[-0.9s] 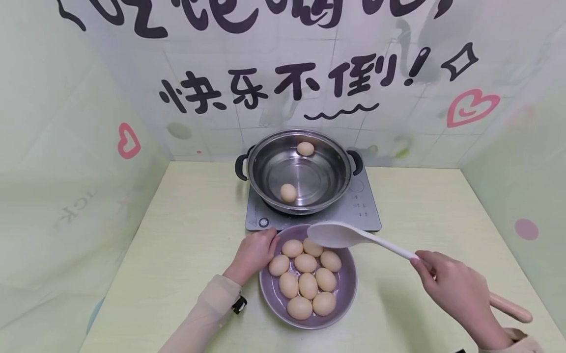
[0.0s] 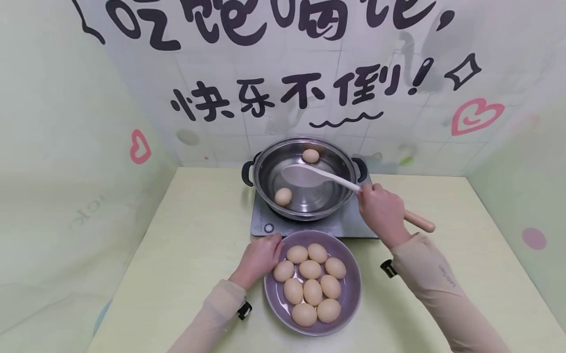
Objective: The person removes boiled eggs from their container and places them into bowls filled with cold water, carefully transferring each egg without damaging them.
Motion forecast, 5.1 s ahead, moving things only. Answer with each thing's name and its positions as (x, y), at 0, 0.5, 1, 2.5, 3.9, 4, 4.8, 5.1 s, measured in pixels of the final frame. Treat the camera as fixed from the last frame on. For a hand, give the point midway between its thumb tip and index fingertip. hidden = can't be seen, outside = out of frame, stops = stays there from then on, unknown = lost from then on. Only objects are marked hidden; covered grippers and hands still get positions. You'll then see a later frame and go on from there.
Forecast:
white slotted spoon with wooden handle: (341, 180) (323, 197) (332, 204) (351, 254) (363, 183) (363, 169) (341, 166) (341, 181)
light brown egg: (283, 196) (283, 203) (296, 203) (305, 257) (298, 286) stops
light brown egg: (310, 156) (310, 156) (310, 156) (310, 156) (310, 156) (310, 156) (309, 171) (309, 196)
right hand: (355, 194) (338, 208) (349, 217) (372, 266) (383, 202) (382, 188) (353, 176) (357, 192)

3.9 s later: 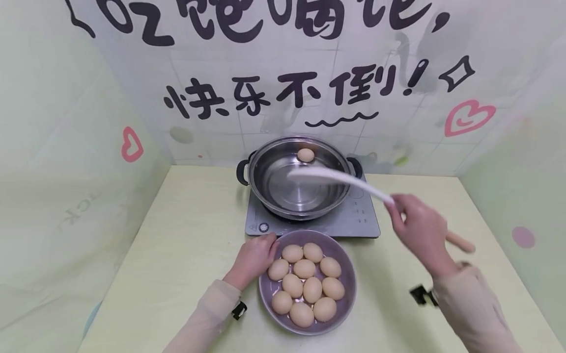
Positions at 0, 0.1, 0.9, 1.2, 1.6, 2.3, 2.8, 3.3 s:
white slotted spoon with wooden handle: (358, 183) (358, 169) (337, 166) (337, 181) (339, 200) (332, 201) (353, 212) hidden
light brown egg: (305, 155) (305, 155) (304, 171) (304, 196) (303, 208) (289, 201) (305, 213) (323, 274)
right hand: (378, 203) (377, 189) (349, 176) (353, 192) (356, 211) (349, 211) (370, 225) unknown

